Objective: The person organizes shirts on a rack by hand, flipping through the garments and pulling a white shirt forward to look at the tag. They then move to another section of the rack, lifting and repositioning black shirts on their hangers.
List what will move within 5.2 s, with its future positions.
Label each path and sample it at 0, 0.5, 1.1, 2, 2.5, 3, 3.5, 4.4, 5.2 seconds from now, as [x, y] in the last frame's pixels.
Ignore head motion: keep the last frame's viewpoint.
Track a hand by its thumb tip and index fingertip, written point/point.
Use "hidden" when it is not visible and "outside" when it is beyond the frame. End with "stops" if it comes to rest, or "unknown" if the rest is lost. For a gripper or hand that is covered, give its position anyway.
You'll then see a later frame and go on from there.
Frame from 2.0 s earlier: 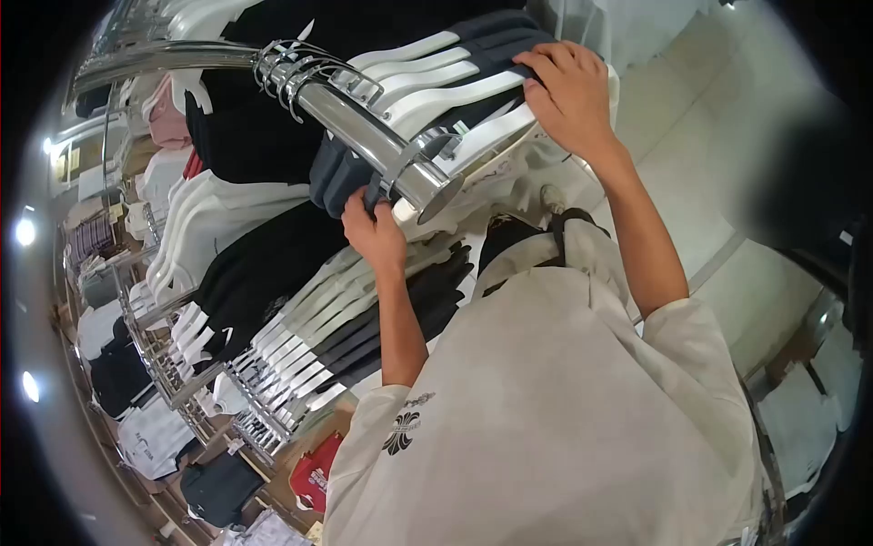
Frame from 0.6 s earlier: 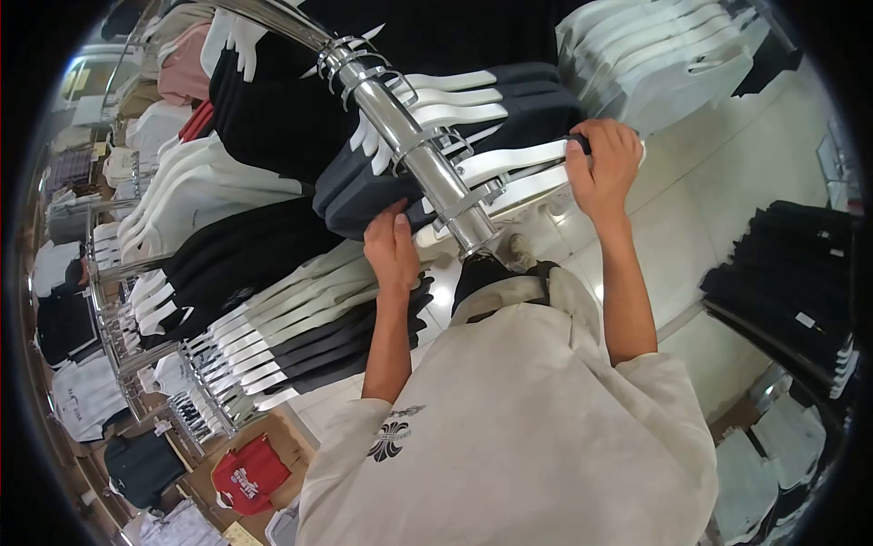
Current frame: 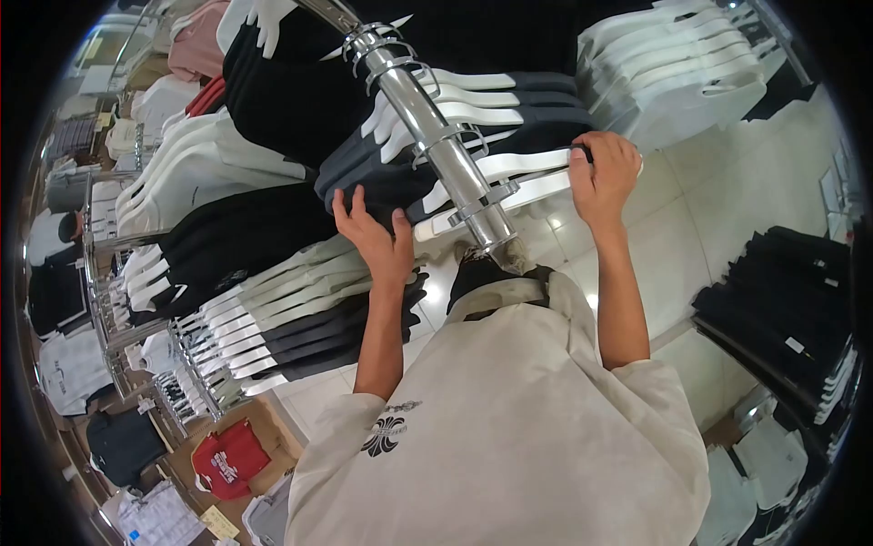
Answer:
cream printed T-shirt on white hanger: [507, 205] [499, 208] [487, 218] stops
left hand: [393, 213]/[350, 188] [394, 214]/[365, 183] [390, 213]/[370, 184] unknown
right hand: [574, 153]/[578, 145] [571, 153]/[575, 144] [570, 153]/[576, 122] [555, 140]/[551, 128] [554, 143]/[549, 132] [559, 143]/[553, 131] [552, 135]/[555, 114] [561, 113]/[551, 111] [567, 114]/[560, 126]

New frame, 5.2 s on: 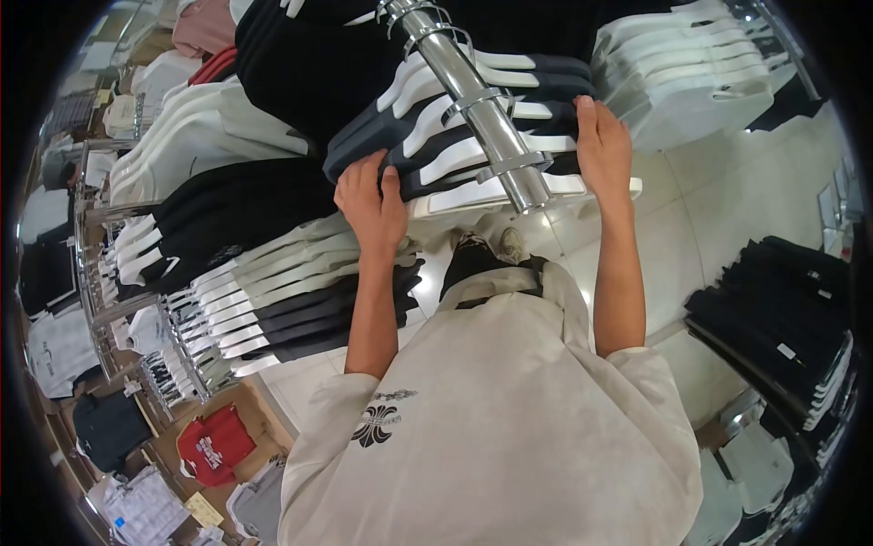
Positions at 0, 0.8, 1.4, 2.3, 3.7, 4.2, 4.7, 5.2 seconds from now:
dark grey T-shirt on white hanger: [467, 108] [477, 105] [471, 113] [482, 138] [470, 153] stops
left hand: [390, 170]/[384, 151] [385, 160]/[388, 152] [382, 160]/[388, 155] [405, 194]/[410, 201] [413, 164]/[397, 132] [417, 154]/[379, 117] [405, 150]/[374, 118] [409, 154]/[376, 128]
right hand: [587, 100]/[578, 113] [581, 108]/[578, 95] [575, 105]/[573, 103] [580, 148]/[582, 117] [579, 96]/[570, 104] [562, 90]/[556, 86] [555, 95]/[549, 94] [567, 94]/[556, 89]

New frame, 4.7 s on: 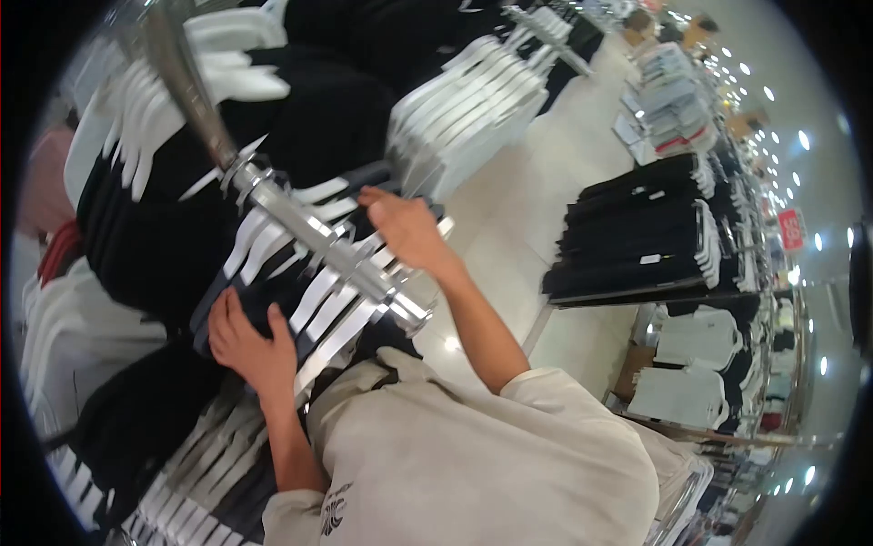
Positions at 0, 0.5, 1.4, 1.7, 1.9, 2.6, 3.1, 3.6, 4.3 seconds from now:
dark grey T-shirt on white hanger: [280, 232] [280, 232] [280, 232] [280, 232] [280, 232] [289, 235] [294, 235] [312, 236] [332, 254]
left hand: [269, 307]/[231, 288] [273, 309]/[236, 296] [276, 309]/[229, 301] [278, 310]/[231, 304] [279, 310]/[232, 303] [276, 312]/[234, 302] [274, 312]/[238, 305] [270, 314]/[246, 312] [268, 328]/[259, 326]
right hand: [375, 206]/[365, 203] [383, 200]/[369, 196] [365, 206]/[361, 184] [373, 204]/[366, 194] [377, 201]/[363, 187] [377, 208]/[370, 190] [368, 200]/[368, 187] [397, 187]/[392, 174] [392, 200]/[393, 192]

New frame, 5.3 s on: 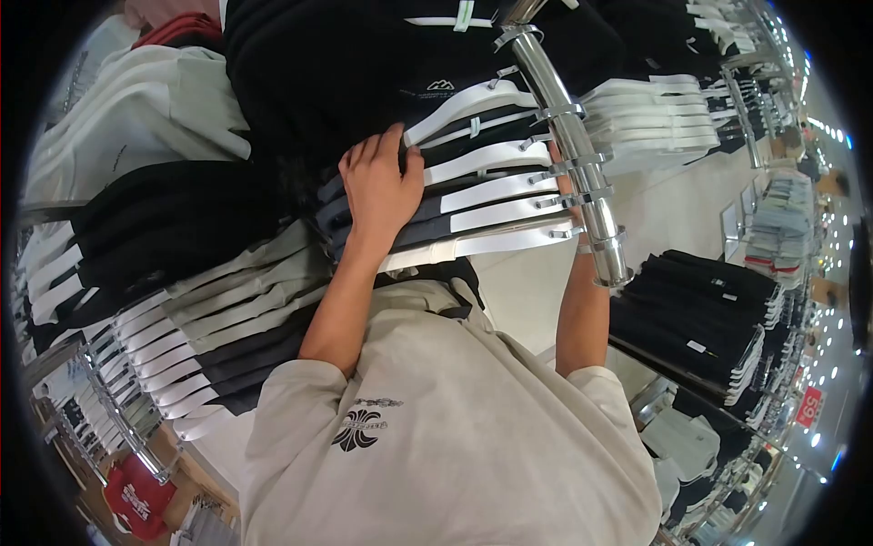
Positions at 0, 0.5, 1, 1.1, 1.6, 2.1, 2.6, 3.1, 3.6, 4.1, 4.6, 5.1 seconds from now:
dark grey T-shirt on white hanger: [467, 102] [449, 107] [448, 109] [450, 108] [447, 105] [444, 107] [437, 107] [441, 110] [446, 110] [453, 126] [458, 147] [456, 134]
left hand: [413, 151]/[401, 127] [389, 160]/[373, 128] [397, 163]/[376, 131] [397, 163]/[375, 128] [376, 156]/[370, 139] [382, 157]/[372, 142] [379, 150]/[362, 123] [375, 146]/[368, 130] [386, 151]/[373, 132] [382, 150]/[376, 151] [392, 169]/[381, 177] [399, 165]/[396, 157]
right hand: [556, 137]/[562, 114] [550, 139]/[545, 116] [556, 140]/[552, 114] [556, 141]/[553, 115] [552, 146]/[548, 119] [552, 147]/[553, 107] [558, 141]/[554, 105] [551, 142]/[553, 116] [563, 139]/[560, 118] [560, 137]/[565, 131] [554, 139]/[564, 129] [547, 149]/[565, 118]

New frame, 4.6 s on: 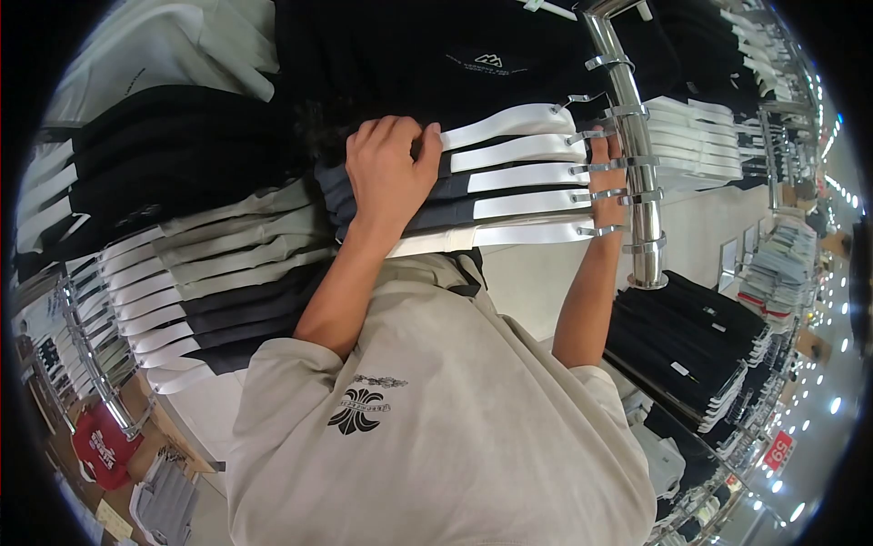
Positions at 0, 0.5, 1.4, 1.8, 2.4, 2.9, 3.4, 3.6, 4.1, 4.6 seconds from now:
dark grey T-shirt on white hanger: [507, 150] [507, 150] [507, 150] [507, 150] [507, 150] [507, 150] [507, 150] [507, 150] [527, 107] [532, 106]
dark grey T-shirt on white hanger: [502, 123] [504, 109] [510, 110] [523, 96] [522, 100] [515, 93] [529, 99] [529, 99] [522, 92] [535, 88]
left hand: [431, 131]/[418, 137] [439, 128]/[436, 120] [426, 113]/[430, 98] [526, 97]/[526, 79] [530, 107]/[526, 102] [526, 98]/[529, 88] [488, 70]/[493, 65] [515, 145]/[506, 122] [509, 114]/[500, 99] [533, 103]/[537, 64]
right hand: [592, 137]/[600, 129] [584, 145]/[607, 119] [582, 148]/[595, 126] [585, 134]/[592, 114] [582, 119]/[584, 106] [581, 118]/[585, 101] [593, 154]/[603, 132] [601, 191]/[602, 170] [593, 184]/[583, 180] [588, 179]/[577, 177]

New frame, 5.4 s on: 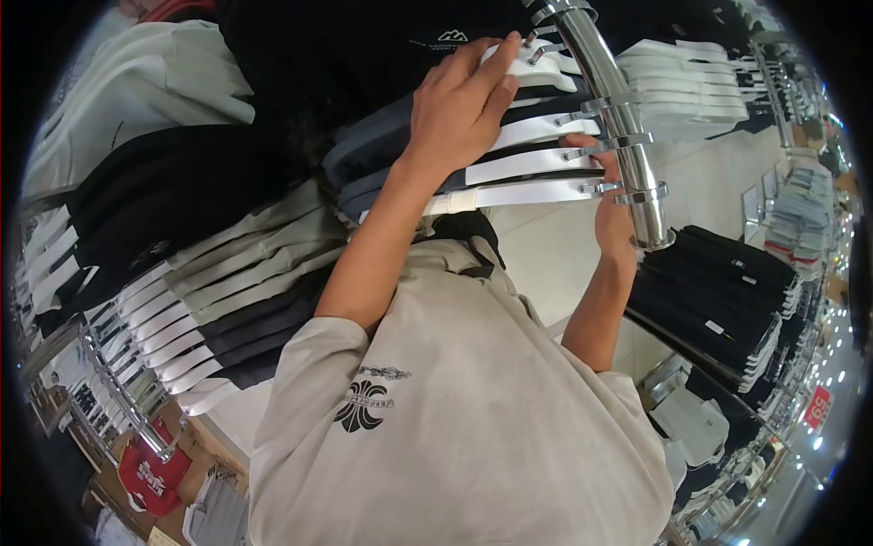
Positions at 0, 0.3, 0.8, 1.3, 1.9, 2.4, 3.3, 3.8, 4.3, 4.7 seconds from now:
cream printed T-shirt on white hanger: [521, 194] [521, 194] [521, 194] [516, 184] [506, 157] [520, 129] [497, 150] [544, 158] stops
dark grey T-shirt on white hanger: [514, 165] [504, 169] [492, 153] [511, 149] [511, 111] [517, 103] [518, 106] [582, 109] stops
dark grey T-shirt on white hanger: [516, 132] [512, 115] [499, 86] [517, 90] [511, 84] [513, 83] [517, 81] [583, 88] stops
dark grey T-shirt on white hanger: [516, 79] [512, 78] [498, 63] [512, 67] [506, 66] [508, 65] [512, 62] [585, 69] stops
dark grey T-shirt on white hanger: [507, 56] [505, 56] [491, 45] [505, 49] [500, 47] [502, 47] [513, 44] [584, 52] stops
left hand: [517, 83]/[518, 42] [523, 112]/[514, 42] [515, 99]/[504, 34] [531, 111]/[510, 37] [518, 129]/[497, 37] [519, 148]/[494, 37] [487, 148]/[465, 41] [588, 225]/[552, 162] [684, 161]/[682, 140] [687, 113]/[691, 100]
right hand: [616, 177]/[582, 160] [603, 151]/[560, 122] [595, 134]/[565, 114] [565, 195]/[588, 162] [541, 166]/[569, 104] [531, 135]/[569, 85] [504, 135]/[540, 80] [615, 201]/[634, 182] [656, 220]/[664, 208] [654, 240]/[656, 231]

